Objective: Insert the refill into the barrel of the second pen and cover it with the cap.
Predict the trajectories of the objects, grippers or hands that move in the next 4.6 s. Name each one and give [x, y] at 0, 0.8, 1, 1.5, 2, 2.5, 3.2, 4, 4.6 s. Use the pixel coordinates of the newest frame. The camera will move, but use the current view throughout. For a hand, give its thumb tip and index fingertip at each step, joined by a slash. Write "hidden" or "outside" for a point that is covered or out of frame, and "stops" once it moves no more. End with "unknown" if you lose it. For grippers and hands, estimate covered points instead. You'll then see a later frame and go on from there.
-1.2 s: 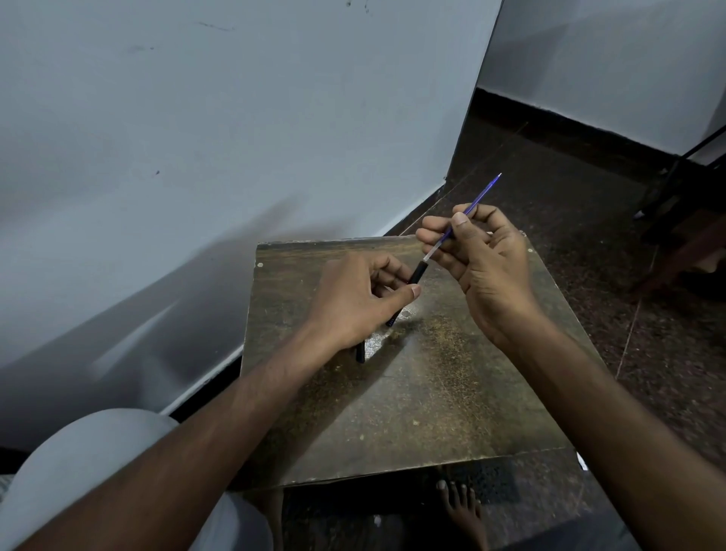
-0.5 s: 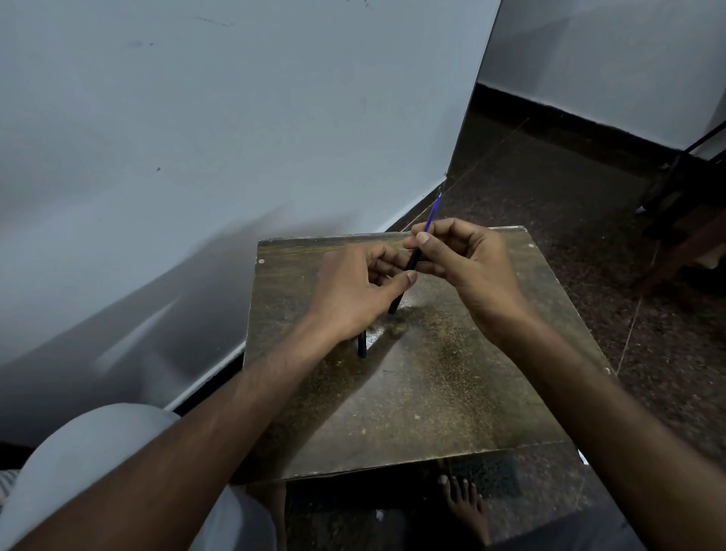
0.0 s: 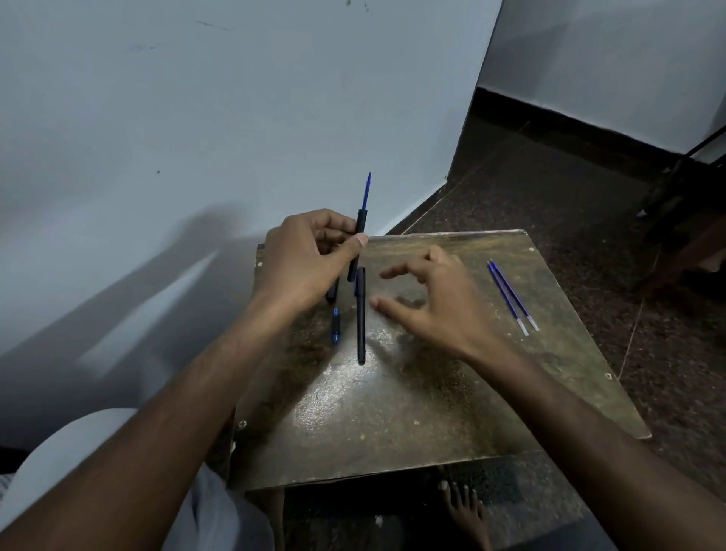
blue ink refill: [364, 204] [352, 204] [360, 211] [416, 247] [417, 250] hidden hidden hidden hidden
black pen barrel: [357, 242] [345, 242] [353, 247] [398, 275] [399, 276] [397, 270] [402, 270] [401, 285] [409, 297]
blue pen tip section: [336, 325] [359, 281] [365, 269] [462, 202] [447, 212] [425, 228] [426, 230] [427, 237] [434, 244]
left hand: [364, 235]/[359, 232] [353, 234]/[345, 232] [361, 241]/[354, 239] [403, 282]/[402, 275] [403, 284]/[401, 275] [399, 277]/[402, 265] [402, 277]/[410, 265] [409, 282]/[416, 269] [416, 293]/[424, 285]
right hand: [370, 299]/[381, 276] [333, 328]/[319, 324] [374, 284]/[377, 269] [454, 207]/[457, 199] [441, 222]/[441, 212] [417, 244]/[417, 249] [416, 237]/[423, 246] [434, 223]/[413, 228] [444, 245]/[420, 236]

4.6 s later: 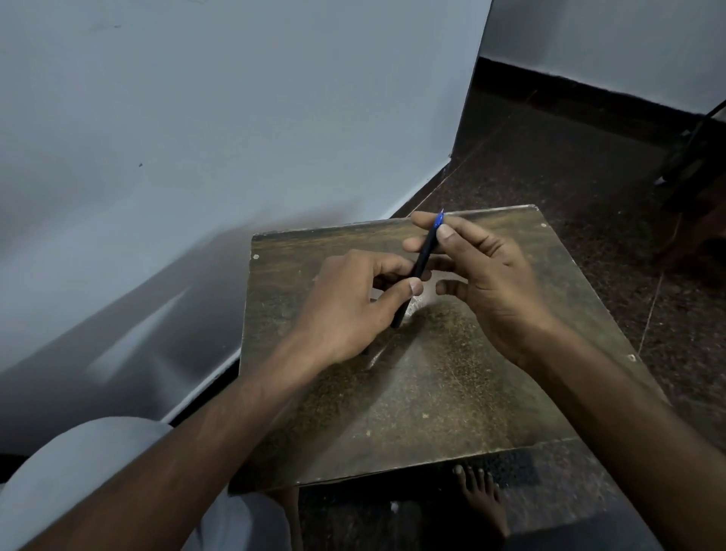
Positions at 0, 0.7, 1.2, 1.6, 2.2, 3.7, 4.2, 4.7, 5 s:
black pen barrel: [412, 284] [419, 298] [389, 282] [310, 271] [355, 268] [386, 290] [442, 306] [439, 311] [437, 315]
blue pen tip section: [437, 225] [433, 247] [400, 227] [317, 225] [375, 233] hidden hidden hidden hidden
dark pen cap with blue clip: [322, 277] [322, 277] [322, 277] [322, 277] [404, 212] [407, 229] [430, 258] [427, 265] [422, 267]
capped black and blue pen: [339, 323] [339, 323] [339, 323] [339, 323] [339, 323] [339, 323] [365, 310] [425, 313] [432, 312]
left hand: [419, 279]/[428, 270] [432, 296]/[432, 299] [397, 283]/[394, 293] [315, 266]/[304, 268] [357, 275]/[356, 281] [402, 282]/[397, 285] [380, 296]/[356, 283] [426, 299]/[405, 290] [424, 296]/[405, 286]
right hand: [447, 226]/[421, 217] [434, 232]/[423, 236] [430, 223]/[406, 239] [322, 287]/[330, 254] [393, 231]/[413, 202] [403, 244]/[401, 251] [423, 273]/[434, 271] [420, 271]/[436, 262] [425, 274]/[433, 280]

